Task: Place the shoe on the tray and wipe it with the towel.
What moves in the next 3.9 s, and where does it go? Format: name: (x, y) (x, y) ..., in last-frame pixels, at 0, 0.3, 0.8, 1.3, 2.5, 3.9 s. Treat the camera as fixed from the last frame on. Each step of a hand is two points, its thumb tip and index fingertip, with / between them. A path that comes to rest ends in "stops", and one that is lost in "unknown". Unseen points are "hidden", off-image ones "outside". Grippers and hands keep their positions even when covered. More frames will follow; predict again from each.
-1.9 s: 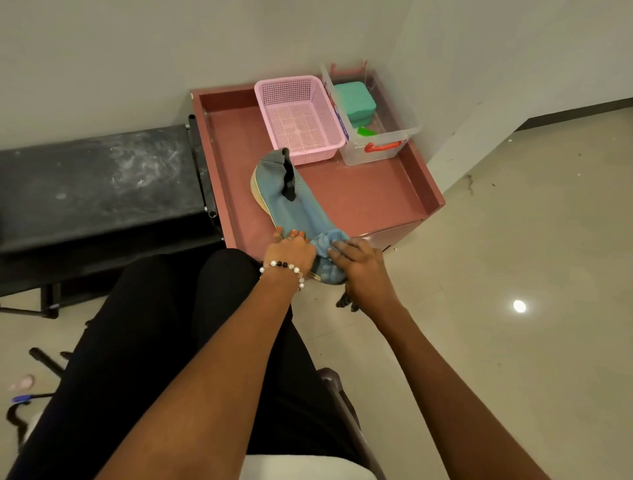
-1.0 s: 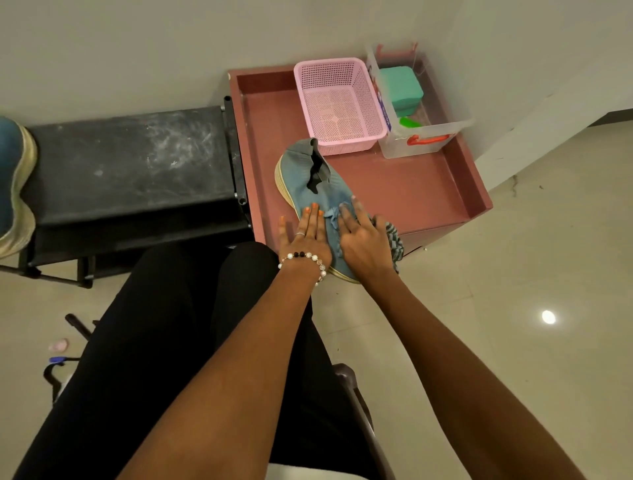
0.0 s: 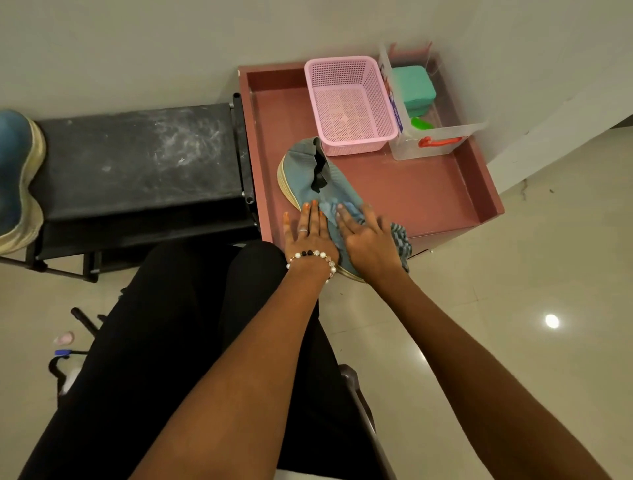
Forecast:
blue striped towel: (384, 238) (386, 243) (383, 234) (384, 246) (349, 226) (365, 275)
left hand: (327, 237)/(320, 206) (333, 246)/(319, 207) (334, 248)/(319, 208) (329, 244)/(321, 208) (328, 246)/(319, 210) (332, 239)/(320, 207)
right hand: (352, 244)/(346, 220) (345, 241)/(344, 212) (342, 227)/(338, 209) (334, 234)/(334, 203) (334, 209)/(331, 204) (365, 272)/(348, 241)

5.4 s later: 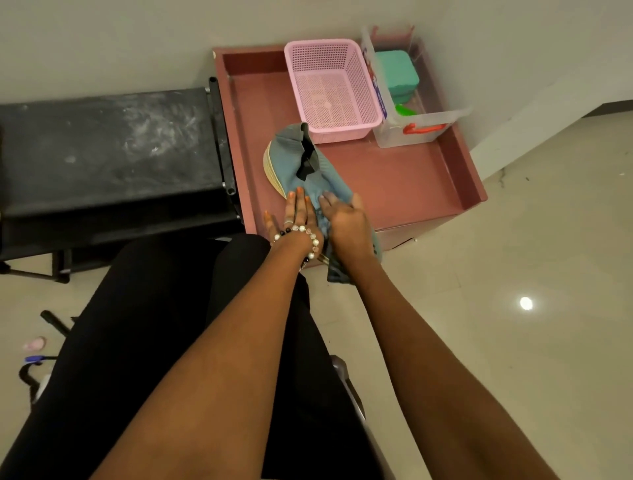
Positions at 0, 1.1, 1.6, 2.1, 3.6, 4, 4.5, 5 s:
blue striped towel: (341, 242) (342, 243) (329, 212) (352, 268) (352, 257) (355, 273) (347, 251) (344, 243)
left hand: (317, 227)/(305, 196) (314, 229)/(305, 196) (313, 231)/(308, 198) (318, 235)/(303, 197) (323, 238)/(329, 204) (333, 244)/(325, 203) (338, 247)/(322, 201) (334, 254)/(323, 200)
right hand: (321, 214)/(320, 202) (327, 240)/(328, 213) (317, 199)/(316, 187) (350, 257)/(351, 244) (362, 242)/(347, 233) (363, 281)/(354, 258) (356, 236)/(350, 231) (340, 224)/(332, 225)

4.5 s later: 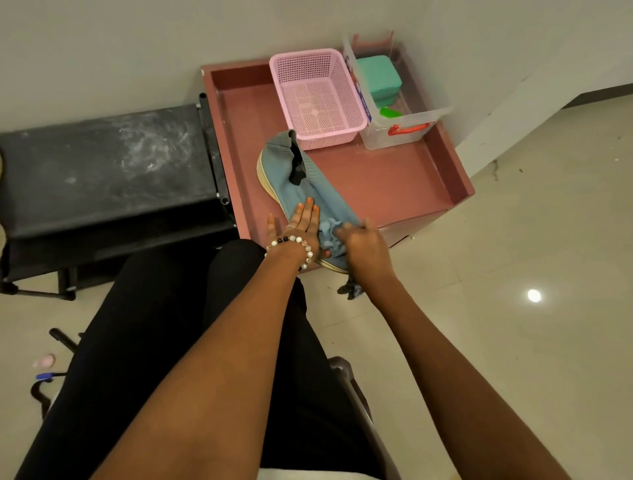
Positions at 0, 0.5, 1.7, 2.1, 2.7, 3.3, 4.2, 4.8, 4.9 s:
blue slip-on shoe: (310, 194) (308, 193) (311, 191) (302, 189) (313, 193) (300, 190) (297, 189) (321, 197) (321, 198)
blue striped towel: (340, 251) (337, 244) (340, 251) (331, 209) (354, 259) (324, 204) (320, 199) (380, 304) (394, 278)
right hand: (348, 237)/(342, 232) (331, 226)/(325, 227) (343, 244)/(334, 225) (333, 186)/(327, 174) (359, 255)/(351, 234) (322, 182)/(320, 167) (317, 182)/(314, 167) (382, 277)/(357, 263) (386, 265)/(386, 255)

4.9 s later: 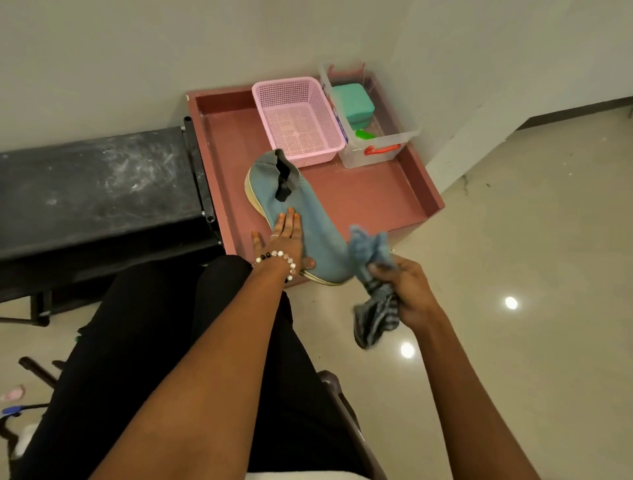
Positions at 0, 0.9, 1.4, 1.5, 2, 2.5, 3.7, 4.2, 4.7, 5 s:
blue striped towel: (374, 287) (367, 288) (373, 276) (369, 283) (362, 292) (364, 271) (340, 254) (318, 192) (337, 247) (321, 211)
left hand: (313, 263)/(296, 212) (374, 281)/(385, 268) (345, 257)/(354, 254) (347, 255)/(349, 250) (365, 265)/(366, 251) (371, 243)/(383, 226) (319, 268)/(290, 216) (325, 263)/(290, 218) (306, 267)/(284, 219) (325, 268)/(285, 218)
right hand: (366, 274)/(366, 265) (368, 268)/(372, 258) (406, 292)/(402, 273) (399, 292)/(398, 278) (369, 286)/(367, 279) (386, 283)/(412, 267) (340, 284)/(331, 258) (310, 214)/(302, 189) (323, 278)/(333, 249) (303, 215)/(301, 187)

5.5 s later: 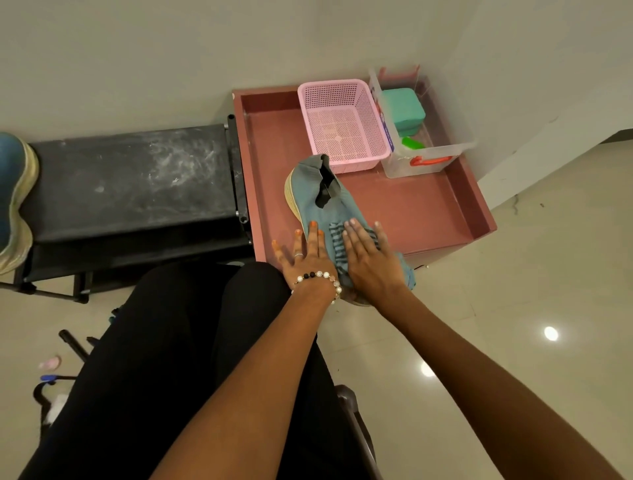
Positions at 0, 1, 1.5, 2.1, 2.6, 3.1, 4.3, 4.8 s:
blue striped towel: (362, 252) (360, 221) (368, 273) (370, 232) (396, 320) (363, 258) (400, 230) (375, 268)
left hand: (344, 288)/(317, 227) (356, 298)/(316, 227) (341, 287)/(316, 225) (356, 293)/(317, 225) (341, 276)/(317, 224) (329, 274)/(316, 228) (355, 295)/(315, 228) (339, 272)/(325, 229)
right hand: (340, 268)/(347, 226) (341, 223)/(341, 190) (363, 288)/(363, 254) (365, 247)/(363, 214) (414, 319)/(387, 301) (339, 278)/(338, 244) (411, 234)/(400, 218) (366, 282)/(358, 251)

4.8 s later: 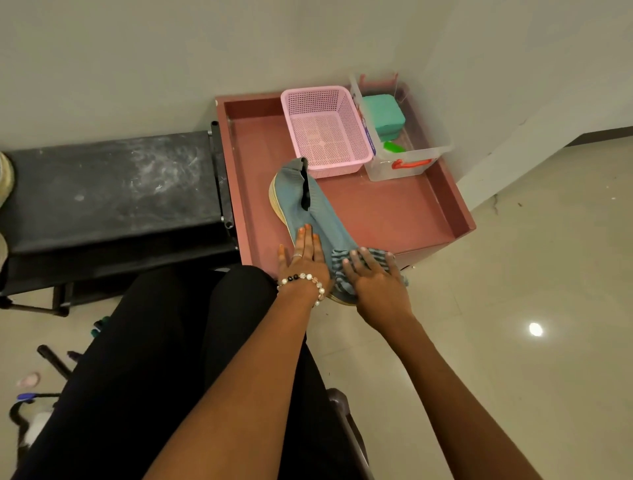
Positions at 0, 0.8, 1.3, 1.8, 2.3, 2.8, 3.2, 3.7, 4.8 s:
blue striped towel: (362, 268) (355, 262) (353, 259) (352, 228) (384, 283) (357, 251) (351, 258) (358, 273) (348, 250)
left hand: (328, 273)/(312, 232) (337, 279)/(312, 231) (340, 280)/(312, 232) (343, 282)/(313, 231) (345, 282)/(312, 232) (339, 280)/(316, 236) (337, 276)/(313, 231) (342, 281)/(312, 232) (343, 285)/(314, 230)
right hand: (354, 282)/(345, 252) (344, 276)/(346, 237) (352, 275)/(348, 235) (339, 228)/(339, 193) (391, 266)/(379, 267) (353, 291)/(344, 260) (340, 273)/(339, 237) (366, 290)/(350, 255) (344, 268)/(337, 231)

